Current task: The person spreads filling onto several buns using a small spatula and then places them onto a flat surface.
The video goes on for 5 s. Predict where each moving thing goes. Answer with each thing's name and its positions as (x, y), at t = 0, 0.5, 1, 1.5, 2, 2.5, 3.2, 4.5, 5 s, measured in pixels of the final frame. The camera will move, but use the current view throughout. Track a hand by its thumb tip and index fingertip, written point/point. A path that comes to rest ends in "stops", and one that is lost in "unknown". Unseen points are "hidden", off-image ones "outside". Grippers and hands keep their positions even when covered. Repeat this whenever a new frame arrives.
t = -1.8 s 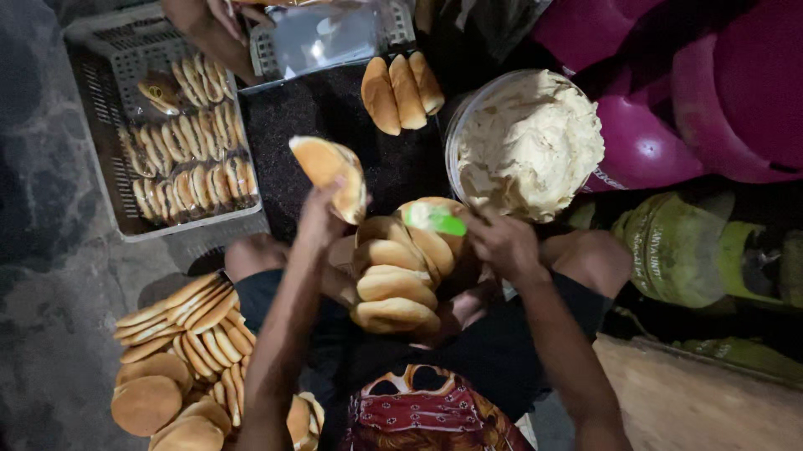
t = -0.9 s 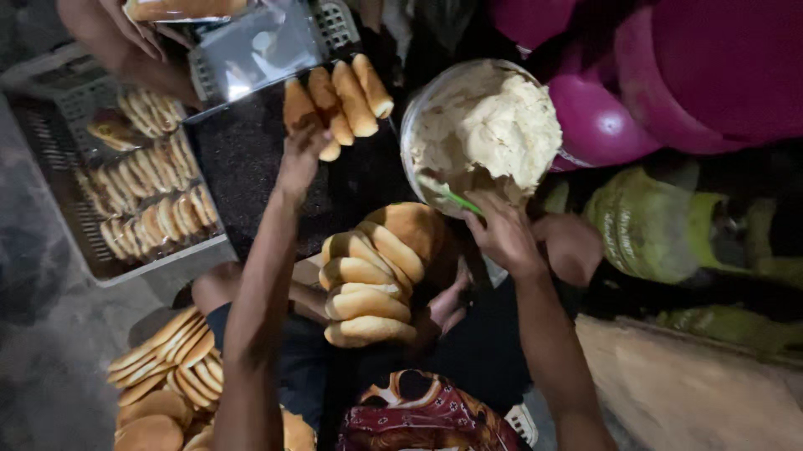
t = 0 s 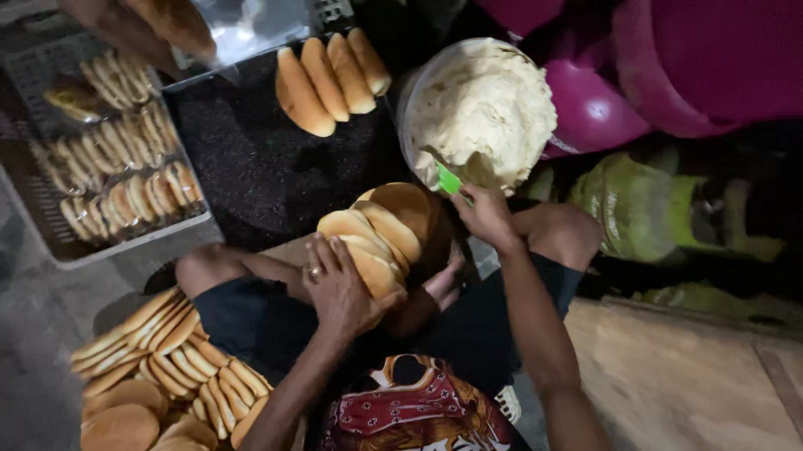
small green spatula: (445, 177) (389, 224) (374, 240) (394, 214) (419, 191) (427, 190) (446, 174) (416, 191) (426, 186)
golden bun: (373, 272) (337, 233) (327, 230) (288, 193) (291, 162) (271, 88) (265, 100) stops
golden bun: (366, 294) (366, 294) (366, 294) (366, 294) (366, 294) (366, 294) (367, 301) (287, 178) (280, 165)
left hand: (396, 293)/(333, 236) (301, 206)/(348, 194) (310, 188)/(337, 193) (293, 193)/(305, 179) (310, 167)/(292, 152) (301, 98)/(272, 89) (385, 303)/(373, 277) (296, 180)/(282, 154) (288, 173)/(279, 146)
right hand: (451, 193)/(456, 186) (403, 233)/(418, 235) (405, 234)/(392, 220) (433, 229)/(410, 205) (451, 207)/(443, 186) (453, 208)/(450, 183) (460, 200)/(464, 193) (449, 207)/(433, 189) (452, 204)/(445, 182)

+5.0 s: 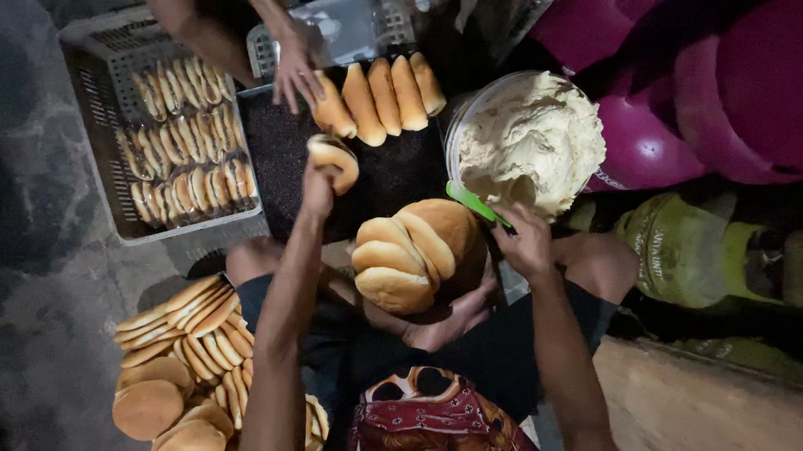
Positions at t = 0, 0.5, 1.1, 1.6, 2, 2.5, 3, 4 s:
small green spatula: (472, 203) (497, 195) (477, 188) (415, 235) (419, 238) (456, 204) (477, 197) (478, 204)
golden bun: (333, 163) (327, 107) (340, 106) stops
golden bun: (394, 288) (394, 288) (396, 304) (393, 257) (383, 222) (339, 165) (300, 136) outside
golden bun: (389, 258) (389, 258) (389, 258) (389, 258) (389, 258) (389, 258) (389, 258) (404, 266)
left hand: (337, 171)/(334, 144) (352, 143)/(321, 127) (408, 302)/(401, 280) (350, 230)/(390, 220) (373, 227)/(390, 213) (341, 172)/(331, 152) (315, 138)/(311, 126) (420, 298)/(400, 260)
right hand: (495, 224)/(492, 201) (503, 218)/(508, 206) (479, 208)/(485, 206) (450, 243)/(437, 225) (454, 254)/(439, 232) (486, 223)/(478, 203) (495, 217)/(494, 198) (489, 217)/(492, 211)

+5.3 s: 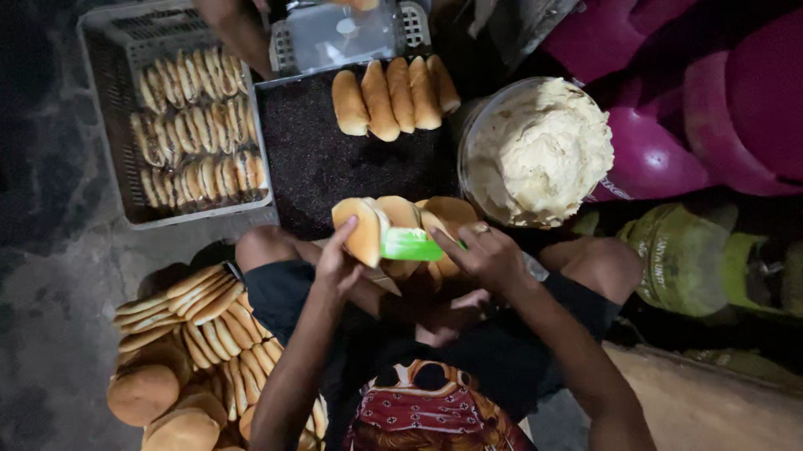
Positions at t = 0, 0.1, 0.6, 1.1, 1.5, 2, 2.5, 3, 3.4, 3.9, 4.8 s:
small green spatula: (412, 244) (427, 243) (466, 208) (471, 206) (503, 177) (476, 181) (415, 241) (428, 225) (462, 208) (491, 202) (481, 207)
golden bun: (360, 231) (351, 216) (359, 161) (328, 103) (324, 81) stops
golden bun: (399, 225) (399, 225) (399, 225) (399, 225) (398, 216) (395, 225) (382, 229) (340, 190) (348, 179) (323, 122) (310, 99)
golden bun: hidden hidden hidden hidden hidden hidden hidden (395, 243) (395, 243) (395, 243) (382, 213)
left hand: (355, 221)/(370, 216) (340, 208)/(354, 203) (360, 181)/(361, 156) (322, 106)/(304, 99) (400, 246)/(392, 177) (403, 261)/(397, 210) (367, 197)/(387, 205) (337, 195)/(343, 187) (353, 188)/(359, 162) (324, 126)/(318, 119) (396, 248)/(390, 188)
right hand: (460, 248)/(433, 229) (468, 246)/(446, 226) (494, 229)/(489, 206) (495, 229)/(494, 208) (507, 217)/(518, 187) (483, 206)/(478, 196) (440, 246)/(430, 229) (462, 239)/(448, 220) (487, 230)/(485, 208) (504, 220)/(506, 201) (486, 225)/(490, 229)

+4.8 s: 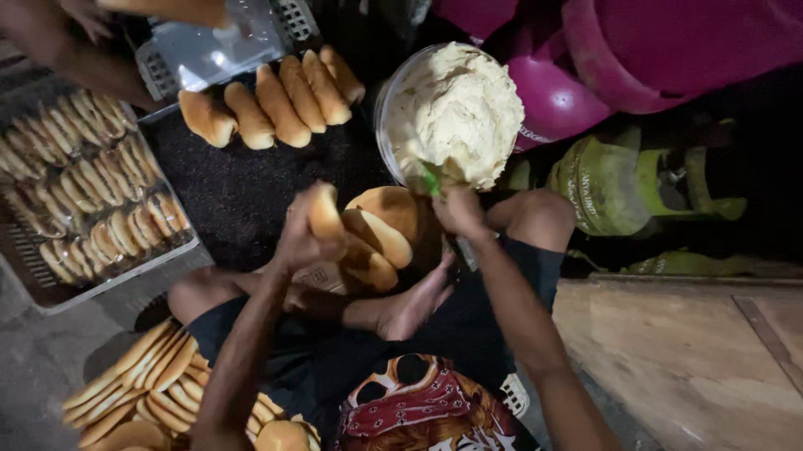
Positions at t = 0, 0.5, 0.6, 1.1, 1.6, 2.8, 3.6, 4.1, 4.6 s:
small green spatula: (429, 179) (360, 220) (363, 230) (363, 236) (360, 227) (400, 178) (380, 177) (413, 202) (439, 188)
golden bun: (368, 266) (368, 266) (368, 266) (368, 266) (368, 266) (368, 266) (314, 260) (308, 231) (326, 229)
golden bun: (326, 218) (346, 244) (337, 243) (299, 223) (314, 232) (181, 149) (92, 35) stops
left hand: (352, 247)/(328, 188) (305, 214)/(351, 209) (303, 208)/(335, 204) (308, 222)/(311, 206) (304, 230)/(321, 218) (218, 151)/(178, 161) (353, 245)/(311, 216) (275, 207)/(315, 193) (295, 205)/(330, 203)
right hand: (438, 196)/(443, 198) (395, 227)/(384, 211) (395, 233)/(381, 217) (402, 233)/(386, 215) (391, 231)/(378, 217) (421, 203)/(420, 191) (410, 184)/(403, 168) (442, 213)/(444, 210) (447, 199)/(455, 199)

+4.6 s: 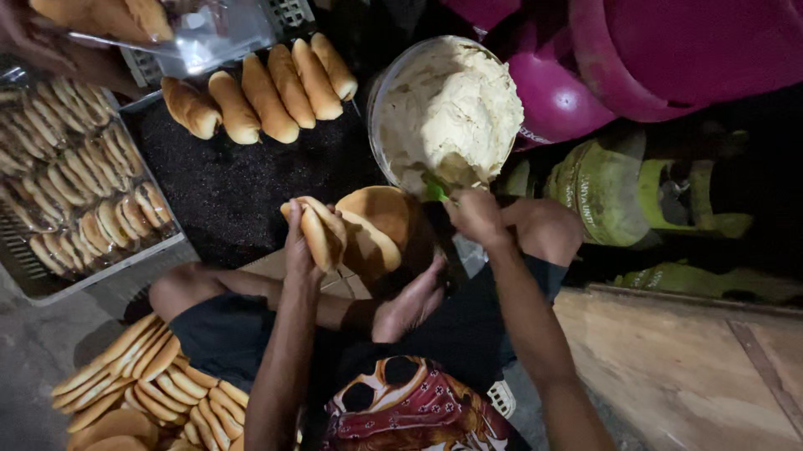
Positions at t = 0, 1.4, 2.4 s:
small green spatula: (435, 189) (401, 193) (443, 172)
golden bun: (317, 232) (269, 189) (167, 137)
left hand: (287, 204)/(324, 201) (290, 179)/(277, 161) (331, 191)/(285, 164)
right hand: (443, 200)/(452, 200) (436, 209)/(428, 190) (471, 203)/(472, 189)

